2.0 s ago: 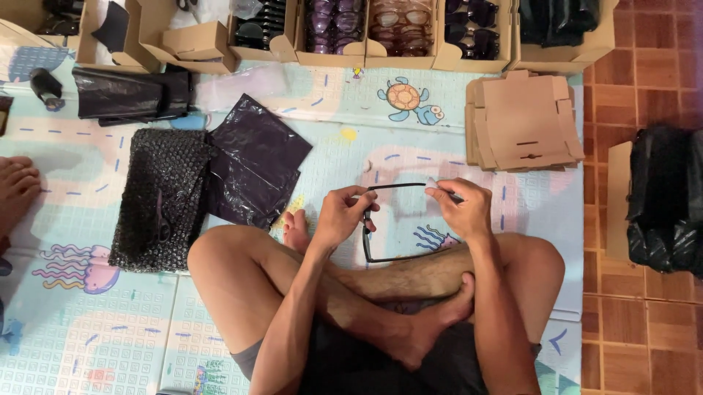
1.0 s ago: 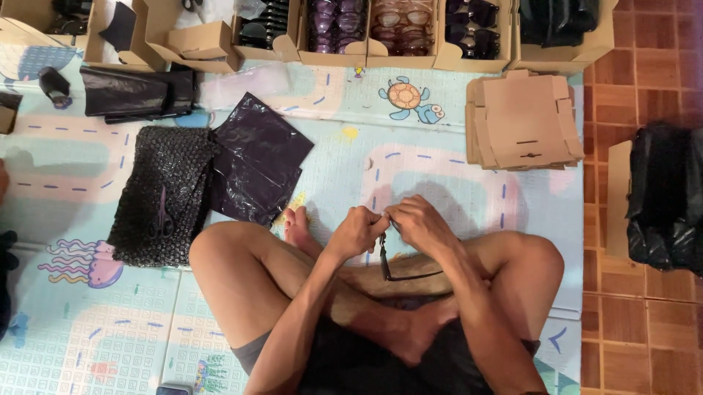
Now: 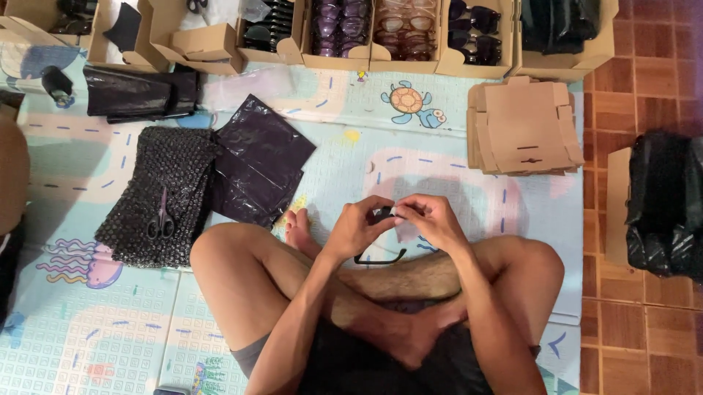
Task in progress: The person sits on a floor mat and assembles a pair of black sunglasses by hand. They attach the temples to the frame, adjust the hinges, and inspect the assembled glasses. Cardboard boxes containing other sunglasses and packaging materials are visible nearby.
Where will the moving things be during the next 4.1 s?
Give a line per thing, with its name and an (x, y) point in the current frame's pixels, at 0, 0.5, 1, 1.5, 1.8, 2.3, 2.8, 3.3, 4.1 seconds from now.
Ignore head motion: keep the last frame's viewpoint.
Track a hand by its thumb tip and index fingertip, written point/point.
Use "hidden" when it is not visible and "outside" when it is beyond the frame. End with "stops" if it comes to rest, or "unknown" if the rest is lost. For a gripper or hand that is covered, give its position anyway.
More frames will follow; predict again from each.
black sunglasses: (371, 236) (378, 243) (372, 243) (366, 227) (370, 222) (388, 247) (386, 250) (374, 234) (376, 224)
left hand: (398, 223)/(391, 207) (395, 235)/(391, 218) (388, 221)/(384, 213) (374, 200)/(374, 198) (368, 197)/(375, 209) (395, 217)/(394, 241) (399, 221)/(389, 245) (383, 210)/(382, 229) (365, 205)/(373, 218)
right hand: (398, 209)/(394, 206) (395, 216)/(395, 223) (410, 211)/(407, 216) (433, 199)/(427, 201) (424, 197)/(422, 189) (399, 221)/(396, 216) (396, 226)/(393, 220) (409, 212)/(409, 207) (417, 198)/(419, 193)

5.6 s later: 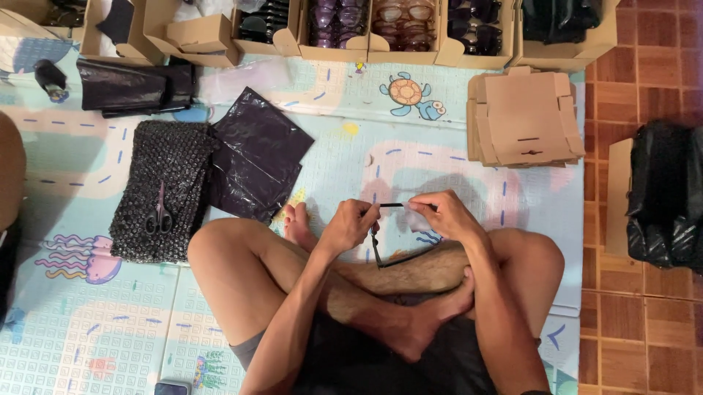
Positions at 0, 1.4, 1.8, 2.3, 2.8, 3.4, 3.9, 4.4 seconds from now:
black sunglasses: (378, 234) (382, 237) (376, 229) (369, 217) (349, 191) (370, 201) (362, 195) (394, 181)
left hand: (379, 206)/(376, 231) (397, 206)/(390, 221) (382, 200)/(381, 213) (365, 191)/(371, 205) (329, 175)/(341, 184) (359, 180)/(356, 185) (348, 171)/(345, 174) (368, 175)/(356, 164)
right hand: (411, 205)/(404, 205) (397, 204)/(389, 200) (403, 200)/(398, 197) (416, 193)/(413, 192) (427, 189)/(424, 187) (414, 195)/(402, 194) (394, 215)/(391, 218) (431, 186)/(426, 184)

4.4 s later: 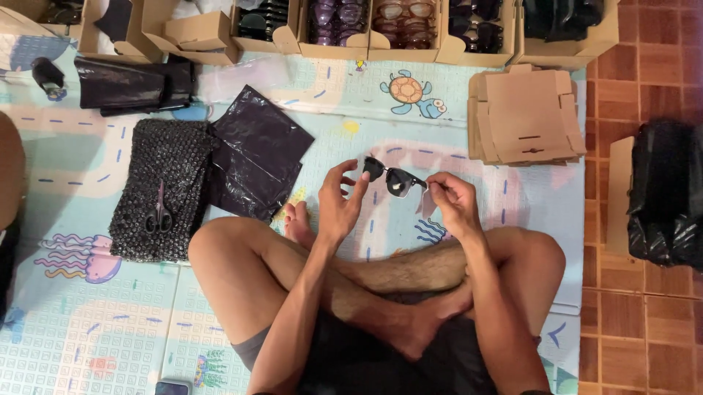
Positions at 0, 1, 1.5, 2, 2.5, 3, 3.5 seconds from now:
black sunglasses: (394, 179) (377, 185) (368, 179) (368, 172) (374, 177) (383, 196) (381, 193)
left hand: (369, 173)/(356, 162) (394, 211)/(398, 192) (391, 209)/(398, 197) (390, 211)/(392, 196) (388, 209)/(392, 194) (392, 217)/(392, 199) (386, 212)/(381, 192)
right hand: (432, 184)/(426, 182) (412, 196)/(410, 197) (397, 204)/(402, 202) (392, 205)/(394, 205) (399, 204)/(404, 203) (419, 202)/(421, 211) (438, 196)/(439, 203)

